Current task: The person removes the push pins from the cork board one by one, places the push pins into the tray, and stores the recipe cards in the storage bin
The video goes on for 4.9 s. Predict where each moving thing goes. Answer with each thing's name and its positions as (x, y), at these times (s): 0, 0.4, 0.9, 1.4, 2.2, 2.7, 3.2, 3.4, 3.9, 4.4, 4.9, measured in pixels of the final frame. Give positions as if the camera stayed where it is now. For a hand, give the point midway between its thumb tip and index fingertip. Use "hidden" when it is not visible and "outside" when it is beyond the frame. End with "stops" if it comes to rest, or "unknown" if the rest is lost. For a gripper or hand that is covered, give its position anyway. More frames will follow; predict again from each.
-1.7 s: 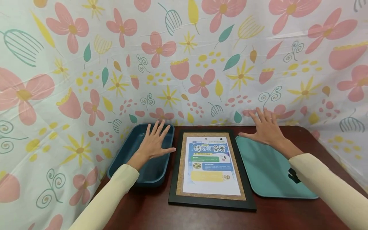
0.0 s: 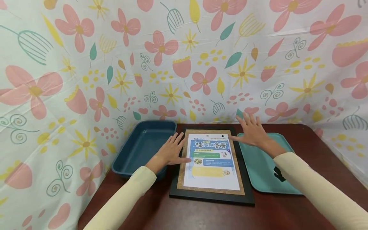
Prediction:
right hand: (239, 127) (235, 129) (232, 131) (229, 132) (221, 135) (218, 136) (216, 135) (215, 136) stops

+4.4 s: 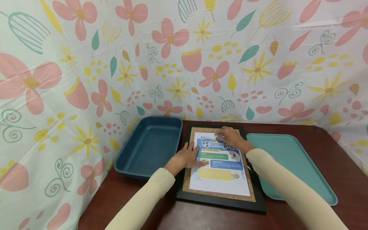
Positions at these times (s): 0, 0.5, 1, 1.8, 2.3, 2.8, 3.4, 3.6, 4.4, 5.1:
white push pin: (214, 135) (214, 135) (215, 135) (215, 135) (215, 135) (221, 134) (238, 130) (244, 131) (248, 136) (249, 137)
right hand: (221, 136) (221, 135) (222, 136) (222, 136) (222, 137) (228, 135) (245, 132) (250, 132) (257, 138) (257, 138)

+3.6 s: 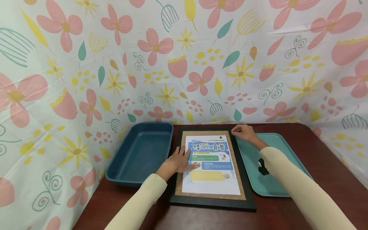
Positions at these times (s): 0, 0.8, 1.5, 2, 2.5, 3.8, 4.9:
white push pin: (232, 132) (236, 137) (237, 138) stops
right hand: (238, 133) (245, 137) (245, 138) (244, 137) (238, 136) (228, 138) (227, 138)

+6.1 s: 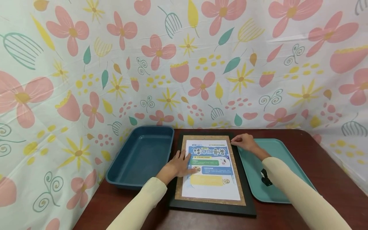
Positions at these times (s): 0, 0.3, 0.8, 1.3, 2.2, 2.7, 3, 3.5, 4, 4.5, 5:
black push pin: (231, 142) (235, 142) (239, 144) (240, 145) (240, 146) (241, 147) hidden hidden hidden hidden hidden
right hand: (238, 142) (241, 142) (246, 145) (246, 146) (248, 147) (247, 145) (245, 146) (242, 148) (238, 151) (235, 153) (233, 154)

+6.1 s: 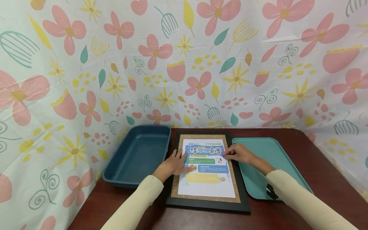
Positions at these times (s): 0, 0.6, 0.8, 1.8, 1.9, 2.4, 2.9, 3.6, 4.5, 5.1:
translucent push pin: (222, 155) (222, 156) (222, 156) (222, 156) (222, 156) (222, 156) (223, 155) (224, 155) (227, 153) (229, 152)

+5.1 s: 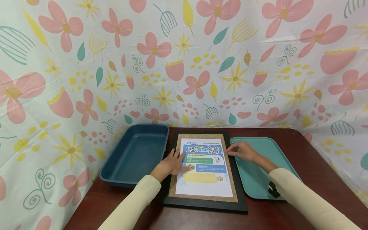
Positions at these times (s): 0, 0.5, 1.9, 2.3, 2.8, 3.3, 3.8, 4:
translucent push pin: (227, 151) (230, 150) (234, 149) stops
right hand: (233, 153) (236, 152) (240, 150) (241, 151) stops

